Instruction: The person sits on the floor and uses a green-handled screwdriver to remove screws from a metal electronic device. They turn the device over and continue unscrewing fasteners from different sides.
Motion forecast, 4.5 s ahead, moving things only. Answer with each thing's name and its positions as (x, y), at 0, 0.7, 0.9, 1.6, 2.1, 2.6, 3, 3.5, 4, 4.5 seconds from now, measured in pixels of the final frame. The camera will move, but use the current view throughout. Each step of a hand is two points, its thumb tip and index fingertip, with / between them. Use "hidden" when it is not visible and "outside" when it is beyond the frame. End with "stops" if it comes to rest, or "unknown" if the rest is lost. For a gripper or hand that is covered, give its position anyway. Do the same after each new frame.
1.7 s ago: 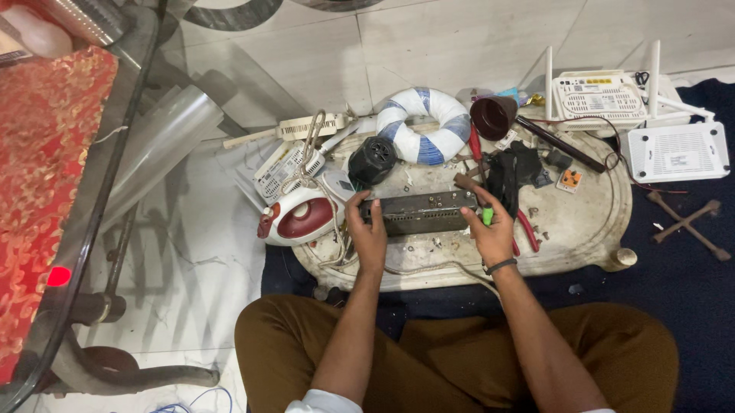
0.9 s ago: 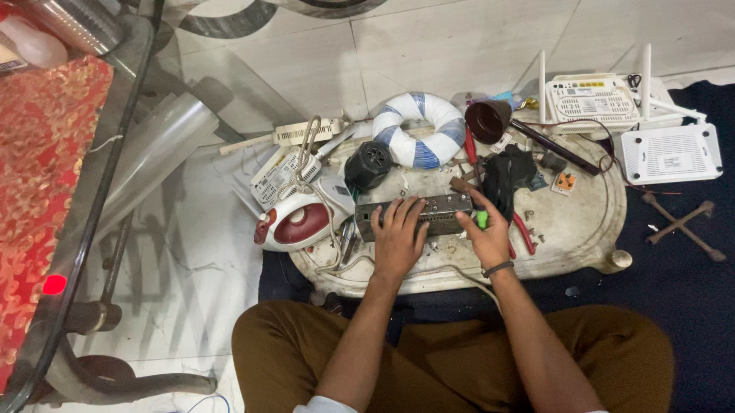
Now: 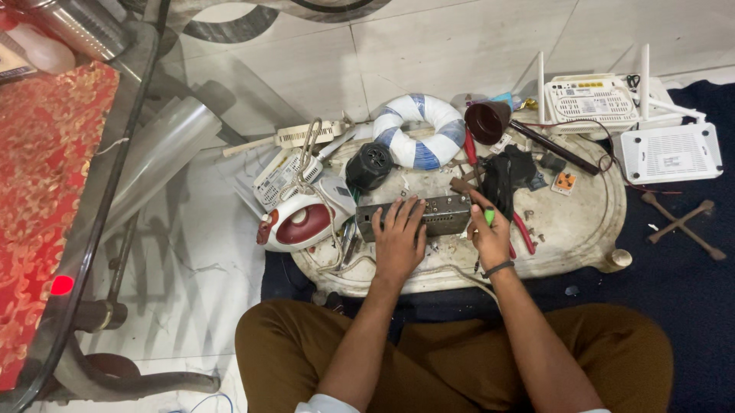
right hand: (473, 207)/(471, 194) (470, 206)/(465, 196) (470, 206)/(464, 196) (460, 214)/(464, 195) (458, 212)/(461, 194) (462, 209)/(461, 192) stops

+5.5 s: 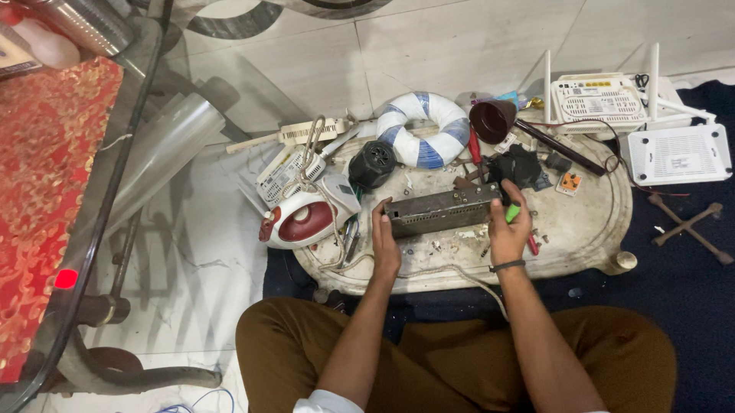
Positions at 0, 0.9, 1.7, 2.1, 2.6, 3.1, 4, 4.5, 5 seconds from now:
dark metal electronic box: (443, 211) (445, 211) (447, 207) (446, 210) (447, 219) (432, 219) (425, 219) stops
green-handled screwdriver: (508, 221) (487, 220) (482, 231) (495, 244) (514, 231) (499, 232) (509, 231) (498, 223) (504, 221)
left hand: (384, 215)/(390, 200) (381, 212)/(389, 202) (391, 220)/(384, 202) (412, 239)/(382, 209) (401, 242)/(394, 218) (384, 249)/(376, 210) (373, 227)/(366, 214) (372, 224)/(367, 211) (404, 245)/(377, 208)
right hand: (494, 200)/(504, 183) (522, 213)/(482, 209) (484, 228)/(478, 222) (497, 234)/(483, 229) (515, 208)/(491, 217) (482, 215)/(480, 222) (515, 216)/(498, 235) (510, 214)/(489, 222) (517, 213)/(495, 219)

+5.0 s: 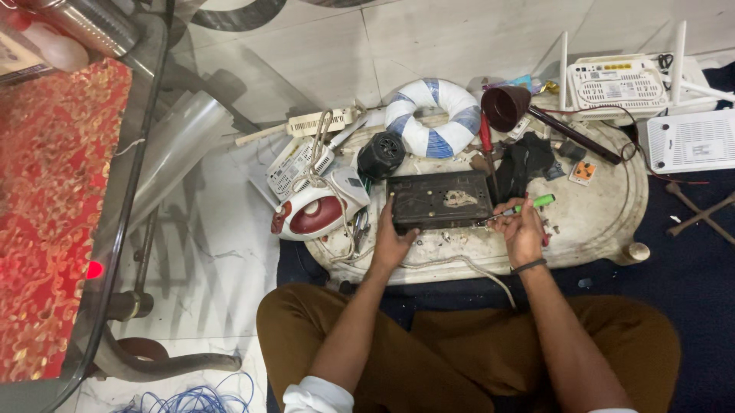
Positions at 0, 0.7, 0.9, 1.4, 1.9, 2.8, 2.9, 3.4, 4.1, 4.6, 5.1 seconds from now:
green-handled screwdriver: (519, 208) (524, 206) (523, 206) (514, 210) (509, 206) (486, 208) (484, 208) (509, 195) (509, 195) (552, 192) (557, 191)
left hand: (417, 232)/(390, 196) (412, 234)/(377, 199) (410, 233)/(381, 198) (419, 234)/(385, 197) (411, 219)/(393, 206) (444, 233)/(444, 223) (443, 232)/(441, 224) (409, 208)/(397, 197) (390, 209)/(387, 205) (384, 205)/(385, 193) (404, 207)/(385, 186)
right hand: (533, 199)/(510, 206) (538, 197)/(512, 202) (538, 197)/(513, 202) (501, 204)/(498, 198) (506, 198)/(491, 202) (473, 210)/(468, 212) (472, 211)/(467, 211) (495, 194)/(489, 200) (499, 194)/(490, 198) (543, 191)/(529, 190) (551, 192)/(534, 188)

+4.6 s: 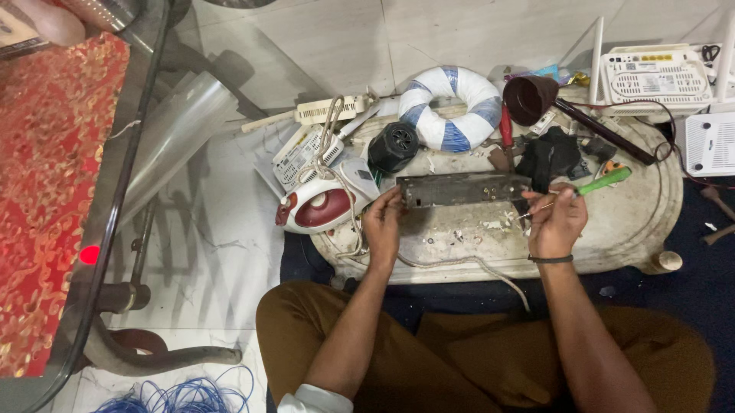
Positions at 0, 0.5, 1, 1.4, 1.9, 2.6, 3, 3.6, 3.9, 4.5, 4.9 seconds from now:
dark metal electronic box: (463, 190) (466, 191) (456, 206) (444, 182) (459, 207) (475, 197) (470, 189) (463, 189) (462, 190) (443, 192) (456, 202)
green-handled screwdriver: (578, 192) (584, 190) (570, 191) (558, 192) (538, 204) (553, 193) (547, 197) (529, 199) (522, 199) (502, 201) (529, 180)
left hand: (395, 201)/(397, 188) (416, 203)/(397, 181) (402, 195)/(397, 189) (371, 191)/(389, 189) (396, 197)/(408, 206) (392, 188)/(411, 207) (389, 190)/(414, 197) (403, 208)/(409, 198) (438, 227)/(415, 213) (421, 214)/(390, 203) (429, 217)/(407, 186)
right hand: (568, 190)/(552, 189) (577, 191)/(558, 186) (559, 189)/(543, 187) (545, 186)/(544, 183) (499, 213)/(535, 168) (517, 196)/(526, 184) (515, 195)/(520, 202) (512, 192)/(510, 208) (508, 192)/(502, 211) (486, 203)/(482, 216) (525, 187)/(523, 168)

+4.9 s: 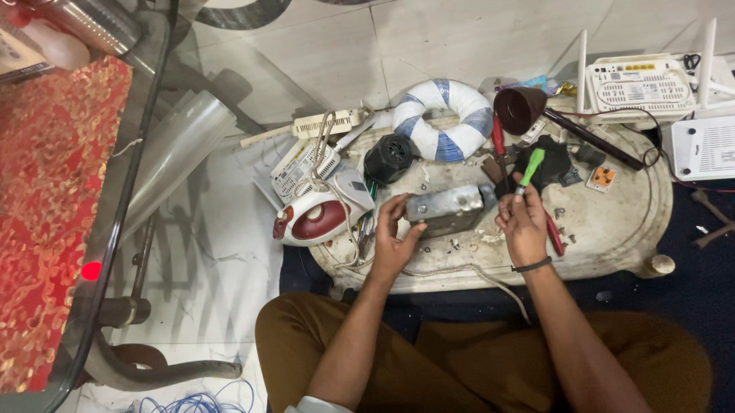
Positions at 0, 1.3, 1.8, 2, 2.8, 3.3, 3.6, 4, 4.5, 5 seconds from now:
green-handled screwdriver: (521, 188) (506, 157) (510, 159) (509, 159) (463, 173) (469, 166) (468, 162) (465, 156) stops
left hand: (425, 225)/(403, 196) (433, 191)/(447, 181) (434, 198)/(448, 186) (435, 197)/(450, 186) (444, 195)/(458, 171) (462, 192)/(463, 182) (462, 188)/(464, 179) (462, 191)/(464, 181) (468, 192)/(468, 184) (463, 185)/(464, 176)
right hand: (517, 195)/(515, 176) (487, 168)/(497, 154) (493, 167)/(503, 155) (491, 167)/(501, 154) (461, 183)/(466, 158) (463, 180)/(465, 165) (480, 139)/(461, 135) (469, 124)/(456, 157) (462, 128)/(468, 165) (453, 165)/(458, 146)

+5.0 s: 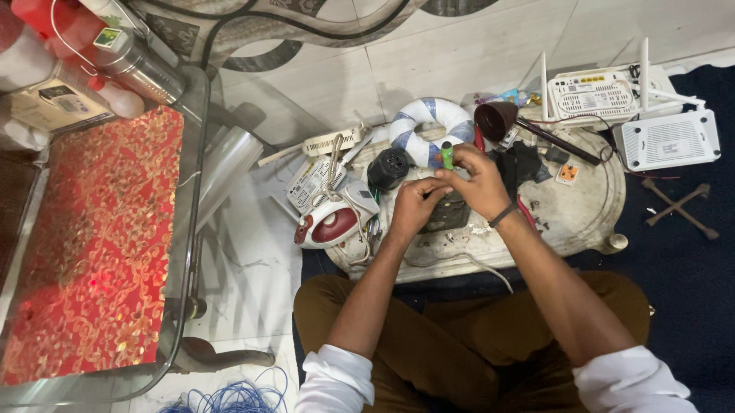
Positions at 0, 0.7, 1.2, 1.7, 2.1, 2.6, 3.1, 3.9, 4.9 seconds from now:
left hand: (449, 190)/(449, 183) (450, 192)/(447, 184) (446, 194)/(441, 191) (448, 195)/(438, 193) (447, 193)/(436, 191) (443, 199)/(444, 190) (443, 193)/(443, 187) (444, 197)/(443, 186) (442, 197)/(442, 192)
right hand: (439, 174)/(442, 159) (452, 181)/(442, 169) (445, 188)/(448, 183) (446, 187)/(443, 183) (444, 185)/(440, 183) (446, 190)/(443, 187) (444, 188)/(446, 185) (445, 189)/(438, 187) (447, 190)/(435, 187)

